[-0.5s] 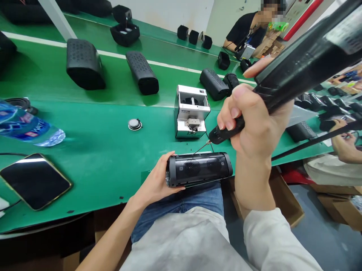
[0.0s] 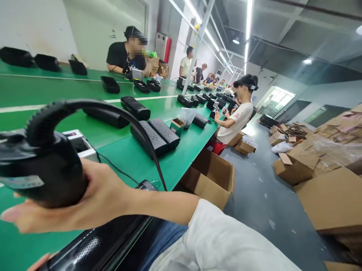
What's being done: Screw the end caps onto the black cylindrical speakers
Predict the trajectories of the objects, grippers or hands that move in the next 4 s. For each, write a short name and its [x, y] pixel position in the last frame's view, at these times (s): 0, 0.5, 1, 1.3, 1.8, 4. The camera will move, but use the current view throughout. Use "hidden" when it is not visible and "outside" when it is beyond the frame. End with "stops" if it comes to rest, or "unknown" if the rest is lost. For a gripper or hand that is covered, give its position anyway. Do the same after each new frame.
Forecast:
black electric screwdriver: [43, 174] [71, 175] [29, 103] [35, 100] [27, 104] [96, 141]
black cylindrical speaker: [110, 242] [107, 246] [117, 235] [115, 237] [114, 237] [109, 244]

